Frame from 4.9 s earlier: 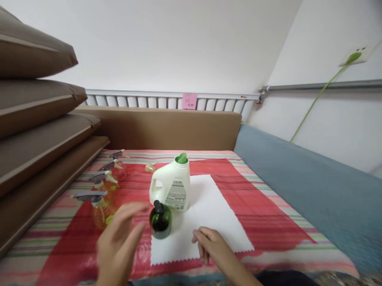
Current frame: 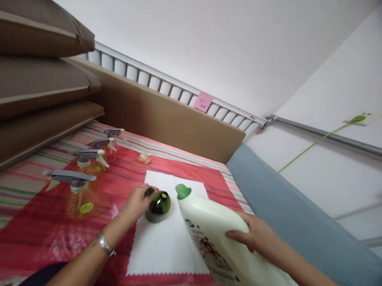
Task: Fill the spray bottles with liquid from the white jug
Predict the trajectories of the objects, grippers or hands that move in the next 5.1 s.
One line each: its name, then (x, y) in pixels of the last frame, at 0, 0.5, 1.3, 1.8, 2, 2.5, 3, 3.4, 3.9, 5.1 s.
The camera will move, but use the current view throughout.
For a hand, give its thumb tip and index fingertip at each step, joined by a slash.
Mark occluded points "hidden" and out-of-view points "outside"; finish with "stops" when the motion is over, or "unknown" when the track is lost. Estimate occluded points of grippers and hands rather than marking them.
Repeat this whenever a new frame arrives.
white jug with green spout: (227, 241) (225, 231) (222, 228) (222, 227) (223, 228) (225, 227) (225, 226) (226, 224) stops
black pump head with tube: (149, 192) (155, 196) (156, 198) stops
left hand: (158, 190)/(159, 191) (162, 200)/(161, 189) (163, 202)/(165, 194) stops
right hand: (229, 231)/(223, 221) (220, 213)/(222, 210) (214, 215)/(217, 206) (214, 214)/(217, 207) (215, 214)/(217, 207) (214, 213)/(217, 207) (214, 212)/(216, 205) (213, 210)/(216, 203) (212, 210)/(215, 201) (212, 207)/(217, 200)

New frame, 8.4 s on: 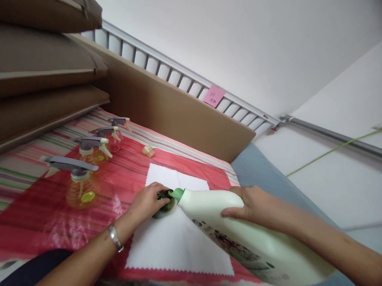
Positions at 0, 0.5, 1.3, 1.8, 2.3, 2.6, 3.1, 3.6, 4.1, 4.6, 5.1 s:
white jug with green spout: (240, 229) (240, 229) (240, 229) (240, 229) (241, 230) (240, 231) (235, 235) (207, 188) (199, 177) stops
black pump head with tube: (161, 194) (161, 194) (161, 195) (161, 195) (161, 195) (161, 195) (160, 194) (159, 192) (150, 181) (145, 184) (158, 195)
left hand: (167, 199)/(171, 191) (167, 199)/(171, 191) (169, 199)/(171, 191) (168, 199)/(171, 191) (168, 199)/(171, 191) (168, 199)/(171, 191) (168, 198)/(170, 190) (167, 196)/(168, 187) (162, 180)/(160, 178) (151, 170)/(159, 174) (168, 197)/(176, 187)
right hand: (222, 210)/(224, 202) (224, 210)/(225, 202) (223, 210)/(226, 203) (223, 210)/(226, 203) (224, 211)/(228, 204) (224, 211)/(225, 203) (231, 215)/(231, 212) (220, 190)/(223, 198) (203, 182)/(205, 186) (201, 199)/(199, 192) (154, 206)/(155, 199)

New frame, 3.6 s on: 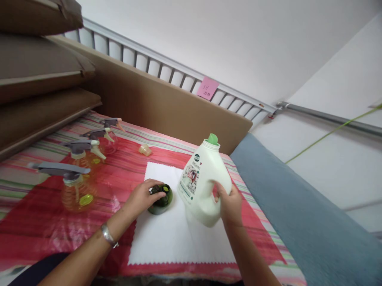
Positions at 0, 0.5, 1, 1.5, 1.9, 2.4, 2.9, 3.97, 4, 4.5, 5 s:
white jug with green spout: (204, 181) (196, 171) stops
black pump head with tube: (156, 189) (146, 179) (139, 182) (153, 192) (201, 173) (178, 178) (170, 186) stops
left hand: (165, 193)/(165, 184) (158, 177)/(156, 176) (144, 169)/(154, 172) (161, 193)/(170, 183) (167, 204)/(165, 178) (165, 206)/(165, 183) stops
right hand: (217, 182)/(220, 190) (200, 176)/(203, 180) (196, 193)/(195, 186) (150, 204)/(151, 196) (194, 174)/(195, 168) (172, 182)/(173, 174) (165, 191)/(166, 185) (167, 192)/(168, 182) stops

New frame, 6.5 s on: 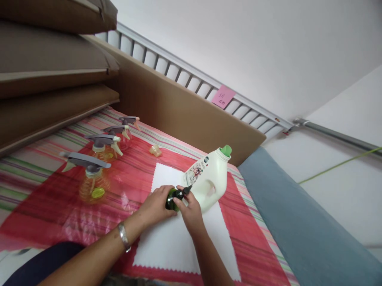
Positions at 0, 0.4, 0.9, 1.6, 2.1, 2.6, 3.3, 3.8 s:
right hand: (177, 198)/(178, 187) (174, 196)/(179, 187) (177, 198)/(179, 188) (177, 197)/(177, 188) (174, 194)/(180, 191) (176, 199)/(178, 188) (176, 201)/(181, 188) (184, 191)/(180, 185)

